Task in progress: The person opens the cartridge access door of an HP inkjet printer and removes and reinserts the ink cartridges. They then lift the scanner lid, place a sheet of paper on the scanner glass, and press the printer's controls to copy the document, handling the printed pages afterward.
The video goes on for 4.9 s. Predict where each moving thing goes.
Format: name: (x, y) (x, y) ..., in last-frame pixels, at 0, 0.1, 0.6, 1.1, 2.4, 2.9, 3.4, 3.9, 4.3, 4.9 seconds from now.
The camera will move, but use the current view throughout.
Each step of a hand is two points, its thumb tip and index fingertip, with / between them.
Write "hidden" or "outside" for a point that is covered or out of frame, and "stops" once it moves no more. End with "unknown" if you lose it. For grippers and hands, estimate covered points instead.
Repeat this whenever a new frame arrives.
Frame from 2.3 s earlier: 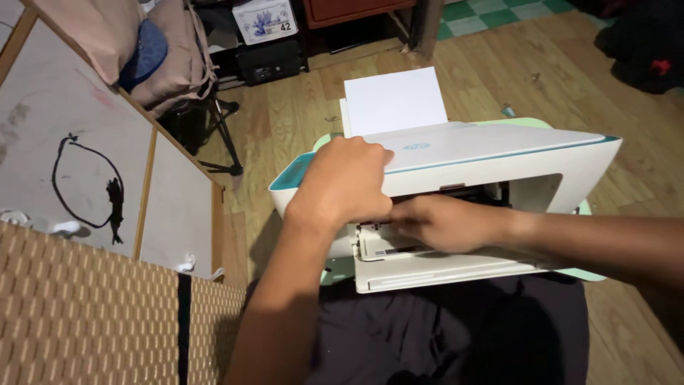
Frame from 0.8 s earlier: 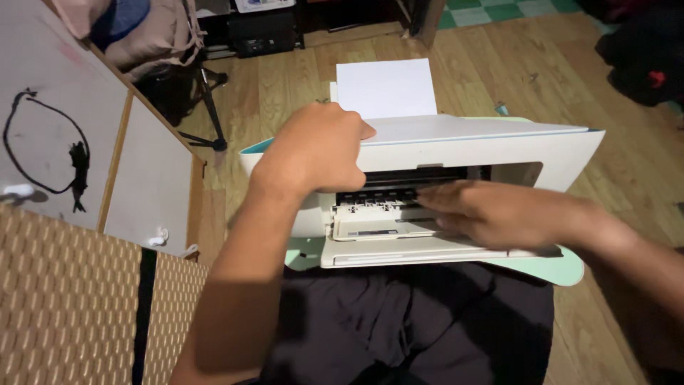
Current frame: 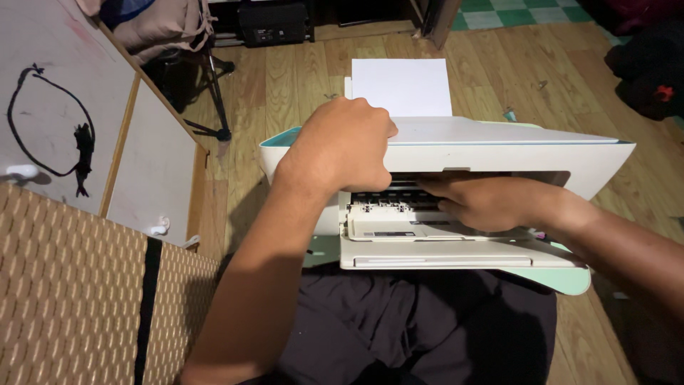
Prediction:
left hand: (361, 167)/(386, 140) (364, 166)/(390, 137) (364, 164)/(391, 134) (368, 162)/(390, 134) (370, 164)/(394, 132) (367, 160)/(387, 138) (372, 160)/(395, 128) (373, 163)/(394, 135) (372, 166)/(377, 152) (369, 166)/(371, 153)
right hand: (443, 205)/(414, 183) (442, 205)/(417, 181) (441, 203)/(417, 182) (464, 226)/(426, 197) (492, 196)/(485, 178) (611, 266)/(612, 250) (480, 279)/(476, 263) (589, 283)/(586, 246) (476, 221)/(424, 197) (376, 185)/(373, 187)

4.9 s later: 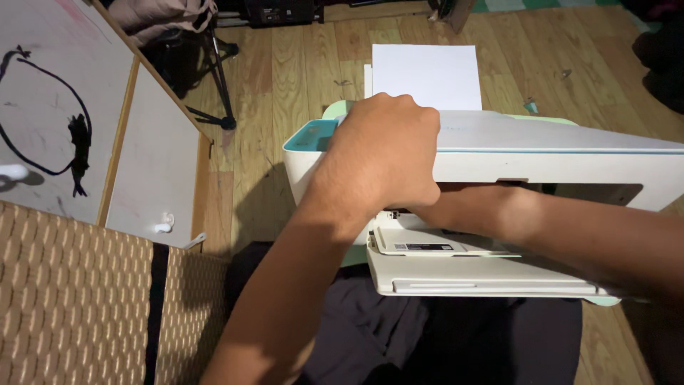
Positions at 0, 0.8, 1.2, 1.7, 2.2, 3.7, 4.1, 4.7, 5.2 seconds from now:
small white strip: hidden hidden hidden hidden hidden hidden (524, 231) (554, 212) (565, 230)
left hand: (403, 177)/(405, 160) (402, 178)/(405, 162) (402, 176)/(407, 161) (406, 178)/(419, 152) (401, 180)/(431, 140) (403, 180)/(428, 142) (406, 179)/(429, 142) (407, 179)/(434, 143) (405, 182)/(435, 141)
right hand: (405, 194)/(400, 195) (424, 192)/(424, 198) (434, 190)/(433, 196) (438, 176)/(430, 173) (466, 181)/(454, 179) (484, 212)/(480, 206) (526, 238)/(494, 215) (545, 227)/(526, 233) (583, 207)/(553, 253)

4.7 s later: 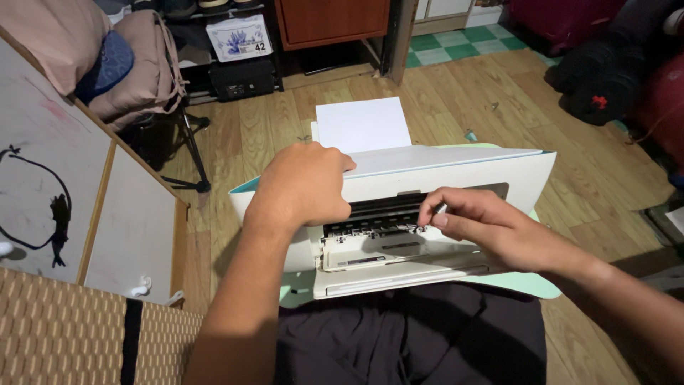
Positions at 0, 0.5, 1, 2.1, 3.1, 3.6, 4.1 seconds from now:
small white strip: (440, 209) (447, 220) (454, 219) hidden hidden hidden hidden
left hand: (328, 201)/(349, 171) (327, 204)/(350, 169) (328, 204)/(350, 169) (331, 207)/(358, 169) (348, 209)/(364, 161) (442, 242)/(461, 214) (426, 224)/(460, 202)
right hand: (435, 221)/(426, 229) (452, 199)/(447, 241) (445, 257)/(448, 246) (476, 265)/(474, 257) (514, 142)/(527, 157) (516, 127)/(525, 153) (518, 127)/(522, 154)

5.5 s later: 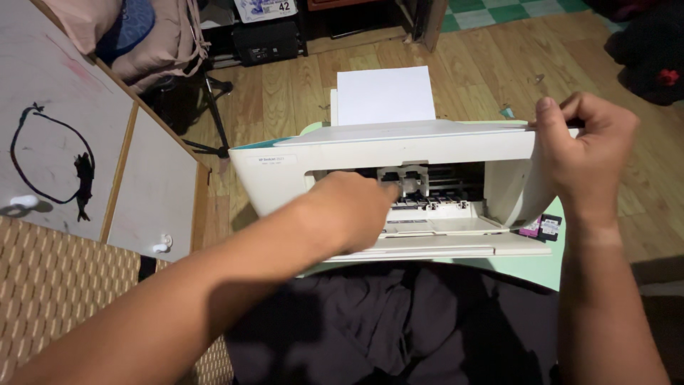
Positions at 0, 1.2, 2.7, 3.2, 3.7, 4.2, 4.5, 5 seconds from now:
white and teal HP printer: (404, 184) (411, 203) (396, 181) (395, 172) (395, 169) (396, 178) (388, 175) (378, 160)
left hand: (369, 218)/(395, 192) (323, 213)/(310, 163) (314, 192)/(292, 150) (316, 176)/(293, 133) (317, 176)/(293, 131) (318, 199)/(293, 154) (317, 217)/(292, 165) (314, 189)/(290, 156)
right hand: (546, 106)/(547, 139) (556, 152)/(556, 150) (415, 183)/(384, 138) (442, 210)/(421, 179) (410, 193)/(402, 154) (435, 282)/(427, 248) (444, 239)/(470, 196) (449, 203)/(507, 168)

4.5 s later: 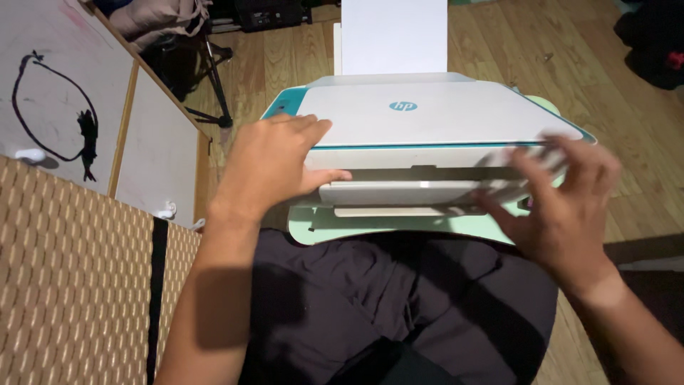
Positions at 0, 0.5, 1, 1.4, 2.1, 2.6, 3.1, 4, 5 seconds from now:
white and teal HP printer: (419, 141) (408, 126) (385, 127) (383, 128) (393, 126) (409, 163) stops
white paper sheets: (394, 35) (394, 35) (394, 35) (394, 35) (394, 35) (394, 35) (394, 35) (394, 35) (404, 23)
left hand: (349, 180)/(324, 126) (346, 151)/(321, 117) (330, 151)/(324, 156) (249, 150)/(267, 144) (262, 138)/(286, 134) (283, 185)/(298, 168) (315, 193)/(286, 160) (362, 197)/(328, 153) (395, 125)/(378, 86)
right hand: (475, 205)/(511, 159) (477, 172)/(542, 136) (451, 208)/(488, 203) (514, 202)/(506, 188) (528, 163)/(512, 138) (537, 208)/(530, 168) (505, 223)/(519, 195) (405, 111)/(416, 76) outside

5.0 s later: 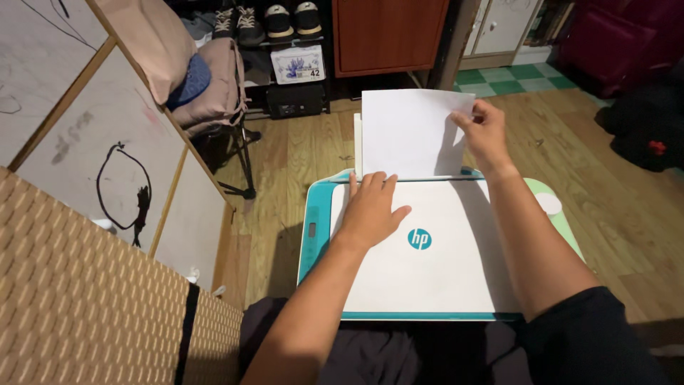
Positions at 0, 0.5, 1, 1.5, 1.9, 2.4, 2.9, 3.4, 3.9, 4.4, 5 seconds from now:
white and teal HP printer: (419, 242) (419, 242) (419, 242) (419, 242) (419, 242) (419, 242) (419, 242) (419, 242) (419, 242) (411, 243) (381, 245)
white paper sheets: (415, 134) (446, 66) (434, 205) (451, 139) (446, 167) (453, 241) (443, 282) (434, 267) (423, 260) stops
left hand: (408, 209)/(393, 176) (401, 198)/(387, 175) (377, 167)/(395, 168) (384, 151)/(378, 140) (390, 192)/(384, 175) (326, 232)/(327, 211) (373, 358)/(360, 318) (359, 329)/(359, 318) (356, 330)/(322, 308) (384, 321)/(317, 307) (307, 250)/(279, 227)
right hand: (443, 106)/(447, 93) (537, 22)/(541, 7) (472, 135)/(472, 122) (509, 161)/(518, 137) (493, 196)/(492, 173) (550, 305)/(523, 270) (465, 347)/(452, 304) (462, 332)/(458, 315) (497, 309)/(509, 280) (528, 298)/(532, 267) outside/(502, 345)

